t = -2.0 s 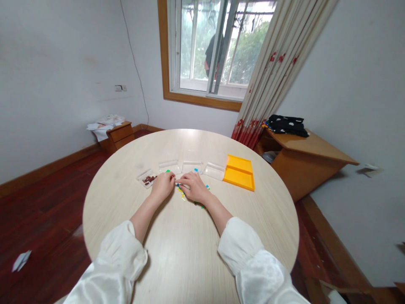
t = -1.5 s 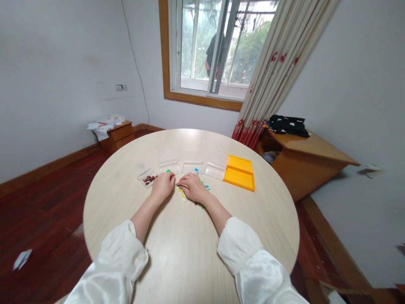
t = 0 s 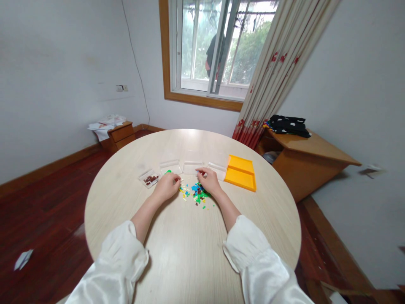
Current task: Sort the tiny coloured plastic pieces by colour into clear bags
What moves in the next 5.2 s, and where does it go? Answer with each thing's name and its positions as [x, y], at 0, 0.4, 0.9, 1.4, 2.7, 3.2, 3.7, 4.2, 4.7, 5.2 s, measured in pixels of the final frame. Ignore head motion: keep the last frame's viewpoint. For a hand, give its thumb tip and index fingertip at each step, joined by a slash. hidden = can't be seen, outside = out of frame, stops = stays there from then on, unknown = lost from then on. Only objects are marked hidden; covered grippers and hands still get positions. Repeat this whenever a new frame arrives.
right hand: [199, 174]/[195, 171] [192, 183]/[190, 182] [188, 183]/[188, 185] [201, 171]/[199, 170] [197, 185]/[194, 187] [196, 184]/[192, 183] [192, 183]/[191, 181] [191, 185]/[190, 180] stops

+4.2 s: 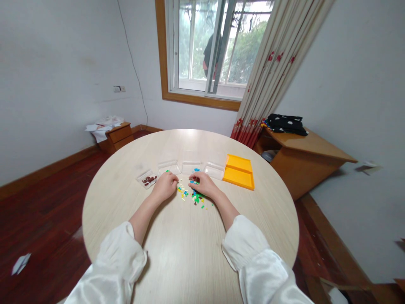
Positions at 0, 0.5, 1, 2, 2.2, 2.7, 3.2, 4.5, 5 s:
tiny blue plastic piece: [191, 182] [190, 181] [190, 182] [190, 182] [190, 182] [190, 182] hidden [197, 169] hidden
right hand: [190, 185]/[189, 180] [191, 184]/[189, 180] [190, 185]/[188, 178] [192, 181]/[188, 178] [194, 180]/[189, 178] [191, 183]/[189, 184] [192, 182]/[189, 183] [199, 169]/[195, 169] [200, 168]/[197, 163]

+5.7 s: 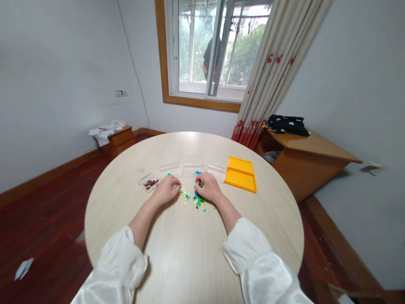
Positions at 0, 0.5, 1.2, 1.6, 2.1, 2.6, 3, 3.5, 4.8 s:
tiny blue plastic piece: hidden hidden [201, 173] [193, 171] stops
left hand: [178, 186]/[181, 188] [180, 191]/[182, 194] [182, 193]/[183, 195] [181, 194]/[183, 196] [176, 186]/[178, 189] [180, 190]/[180, 193] stops
right hand: [198, 183]/[196, 184] [196, 186]/[195, 188] [202, 174]/[199, 174] [202, 175]/[197, 169] [197, 180]/[192, 178] [196, 189]/[193, 191] [201, 194]/[197, 193] [201, 202]/[194, 199] [198, 201]/[195, 199]

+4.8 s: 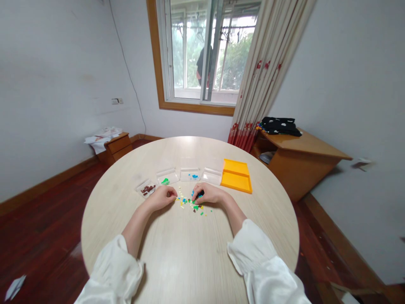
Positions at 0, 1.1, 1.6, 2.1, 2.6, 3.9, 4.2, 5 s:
tiny green plastic piece: [193, 201] [191, 182] [170, 179] [170, 179] [170, 179] hidden hidden hidden
tiny green plastic piece: hidden hidden hidden hidden hidden hidden [199, 186] [188, 186]
left hand: [174, 198]/[177, 200] [173, 195]/[174, 196] [171, 193]/[174, 194] [166, 183]/[168, 183] [163, 181]/[164, 182] [161, 183]/[164, 181] [164, 181]/[166, 180] [186, 188]/[187, 189]
right hand: [195, 204]/[192, 203] [190, 183]/[192, 184] [177, 171]/[174, 172] [196, 182]/[190, 179] [204, 186]/[199, 185] [201, 185]/[200, 188] [201, 184]/[200, 189] [191, 186]/[190, 192]

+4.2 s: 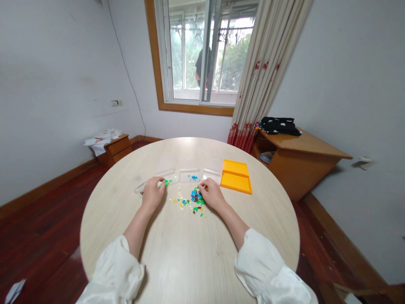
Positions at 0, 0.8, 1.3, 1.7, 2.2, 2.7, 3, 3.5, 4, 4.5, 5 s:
tiny green plastic piece: [199, 187] [187, 188] [166, 179] hidden hidden hidden hidden hidden hidden hidden hidden
tiny green plastic piece: hidden hidden hidden hidden hidden hidden hidden [190, 191] [170, 181] hidden hidden
left hand: [164, 183]/[165, 182] [185, 190]/[186, 191] [166, 181]/[165, 182] [162, 183]/[161, 183] [162, 183]/[162, 184] [169, 183]/[170, 184] [184, 189]/[185, 188] [187, 192]/[188, 193] [168, 182]/[168, 184] [163, 183]/[163, 185] [163, 183]/[163, 184]
right hand: [200, 186]/[200, 190] [190, 188]/[189, 193] [204, 186]/[201, 187] [205, 189]/[201, 189] [205, 190]/[203, 192] [205, 187]/[203, 190] [196, 188]/[195, 191] [192, 191]/[190, 193] [204, 194]/[204, 195] [210, 202]/[205, 202] [210, 202]/[206, 203]

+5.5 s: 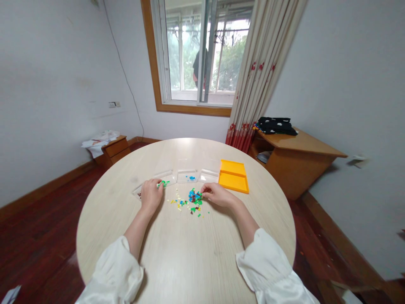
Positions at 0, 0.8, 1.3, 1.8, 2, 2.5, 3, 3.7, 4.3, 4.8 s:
tiny green plastic piece: [201, 193] [188, 194] [168, 181] hidden hidden hidden hidden hidden hidden hidden
tiny green plastic piece: hidden hidden hidden hidden hidden [195, 200] [195, 199] [187, 191] [162, 181] hidden
left hand: [162, 183]/[162, 183] [186, 195]/[188, 196] [167, 184]/[168, 184] [160, 183]/[160, 183] [160, 183]/[160, 181] [169, 184]/[170, 185] [181, 191]/[180, 194] [185, 191]/[185, 195] [160, 181]/[161, 181] [162, 182]/[162, 181]
right hand: [203, 195]/[200, 196] [190, 195]/[190, 195] [194, 194]/[192, 194] [200, 203]/[193, 205] [200, 202]/[192, 204] [196, 202]/[193, 201] [196, 200]/[193, 201] [189, 194]/[188, 193] [199, 200]/[196, 201] [199, 202]/[196, 200]

